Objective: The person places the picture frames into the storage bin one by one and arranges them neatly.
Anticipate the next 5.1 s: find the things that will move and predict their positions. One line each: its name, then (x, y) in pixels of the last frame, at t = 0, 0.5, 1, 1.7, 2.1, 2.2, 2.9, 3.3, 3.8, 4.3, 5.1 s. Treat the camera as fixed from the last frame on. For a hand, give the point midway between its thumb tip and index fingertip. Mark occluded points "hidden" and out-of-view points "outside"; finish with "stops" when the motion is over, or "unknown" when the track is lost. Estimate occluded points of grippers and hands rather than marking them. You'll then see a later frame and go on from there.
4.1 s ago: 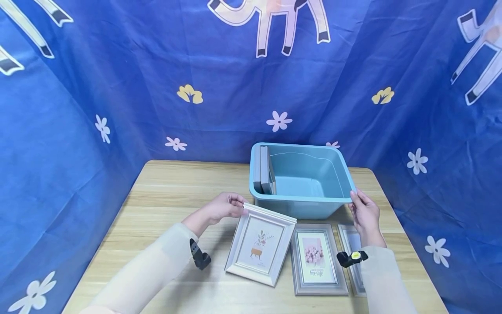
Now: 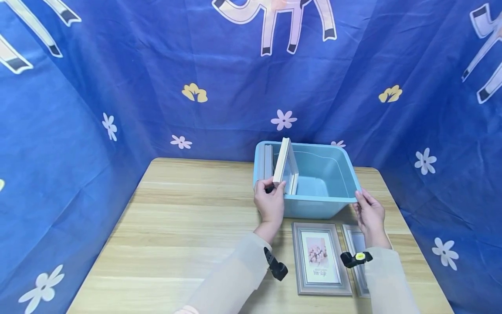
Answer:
white picture frame with potted plant print: (287, 167) (284, 168) (281, 169) stops
left hand: (267, 180) (269, 182) (268, 183) (266, 184) (266, 184) (265, 184) (264, 184) (264, 183) (262, 178) (249, 179) (242, 181)

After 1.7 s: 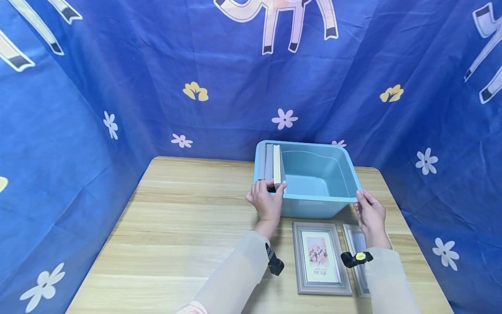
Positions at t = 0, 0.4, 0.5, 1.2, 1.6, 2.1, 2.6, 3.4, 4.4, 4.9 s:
left hand: (267, 184) (266, 184) (266, 183) (265, 183) (265, 183) (263, 177) (250, 178) (242, 180) stops

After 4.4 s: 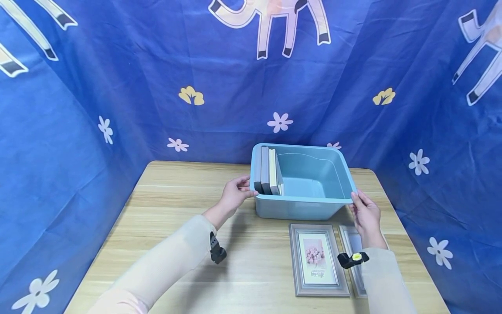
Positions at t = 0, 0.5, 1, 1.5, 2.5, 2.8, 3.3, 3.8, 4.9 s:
cream picture frame with branch print: (355, 250) (355, 250) (355, 250) (355, 250) (355, 250) (355, 250) (355, 250) (355, 250) (371, 254)
right hand: (341, 190) (342, 190) (351, 188) (367, 187) (360, 207) (354, 213) (344, 219) (341, 224) (340, 229)

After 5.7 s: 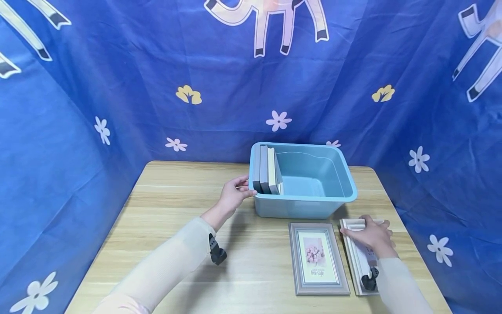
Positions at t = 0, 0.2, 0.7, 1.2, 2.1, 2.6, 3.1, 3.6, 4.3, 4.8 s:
cream picture frame with branch print: (371, 255) (371, 252) (373, 245) (381, 227) (388, 186) (374, 163) (348, 153) (330, 155) (316, 165) (308, 170)
right hand: (342, 224) (343, 220) (348, 219) (361, 213) (366, 179) (350, 158) (324, 148) (307, 149) (293, 164) (285, 173)

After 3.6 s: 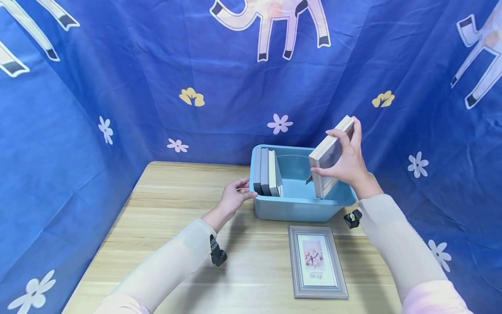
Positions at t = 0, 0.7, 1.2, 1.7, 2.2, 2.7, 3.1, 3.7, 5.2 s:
cream picture frame with branch print: (330, 157) (316, 167) (308, 172) (299, 173) (294, 174) (291, 174) (287, 174) (283, 172) (283, 174)
right hand: (308, 151) (294, 166) (285, 175) (279, 180) (274, 181) (273, 182) (270, 183) (267, 183) (270, 173)

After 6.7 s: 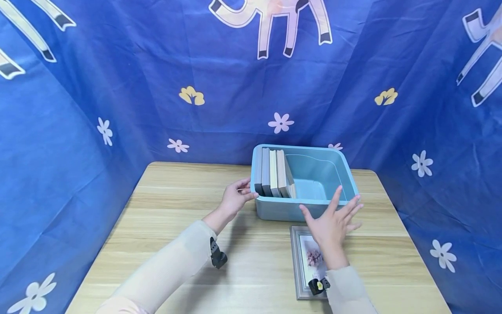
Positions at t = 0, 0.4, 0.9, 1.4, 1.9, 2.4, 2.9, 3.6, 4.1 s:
gray picture frame with pink flower print: (316, 262) (316, 262) (316, 262) (316, 262) (316, 262) (320, 263) (322, 265) (325, 264) (326, 259)
right hand: (308, 198) (308, 214) (302, 223) (298, 226) (297, 227) (296, 228) (292, 229) (294, 231) (300, 236)

